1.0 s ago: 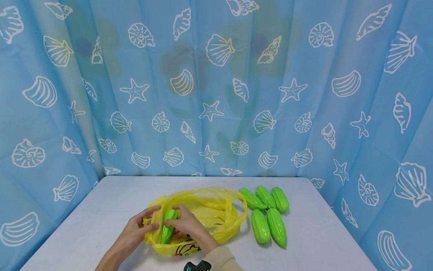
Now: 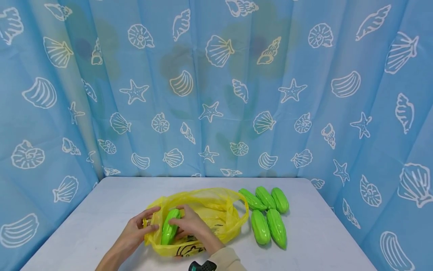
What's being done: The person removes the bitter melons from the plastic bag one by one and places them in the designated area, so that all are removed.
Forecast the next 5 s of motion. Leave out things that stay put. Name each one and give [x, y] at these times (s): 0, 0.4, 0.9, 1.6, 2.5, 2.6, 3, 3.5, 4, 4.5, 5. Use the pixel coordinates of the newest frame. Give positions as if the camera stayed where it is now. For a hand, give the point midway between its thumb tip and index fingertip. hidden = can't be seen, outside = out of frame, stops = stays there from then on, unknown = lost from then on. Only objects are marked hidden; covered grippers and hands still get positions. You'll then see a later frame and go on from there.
green bitter melon: [170, 226] [173, 225] [179, 223] [184, 220] [191, 217] [193, 217] [197, 218] [203, 219] [210, 221] [217, 221] [224, 222]
right hand: [177, 212] [181, 209] [186, 206] [191, 202] [198, 198] [200, 198] [204, 198] [209, 199] [215, 200] [221, 201] [227, 202]

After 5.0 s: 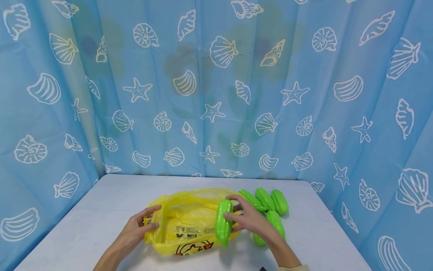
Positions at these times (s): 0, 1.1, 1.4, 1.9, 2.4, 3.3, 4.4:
green bitter melon: [224, 222] [239, 225] [244, 226] [248, 225] [252, 224] [261, 223] [274, 223]
right hand: [228, 202] [242, 205] [246, 204] [250, 204] [254, 203] [263, 201] [275, 200]

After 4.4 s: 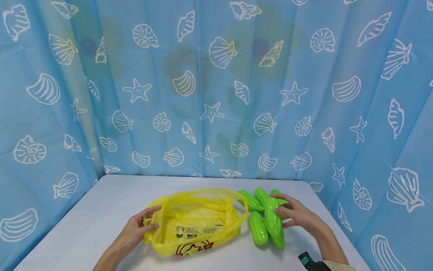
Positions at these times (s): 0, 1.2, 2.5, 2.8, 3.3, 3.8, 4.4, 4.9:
green bitter melon: [273, 222] [288, 223] [291, 231] stops
right hand: [274, 199] [287, 203] [288, 212] [287, 212] [287, 212] [290, 211] stops

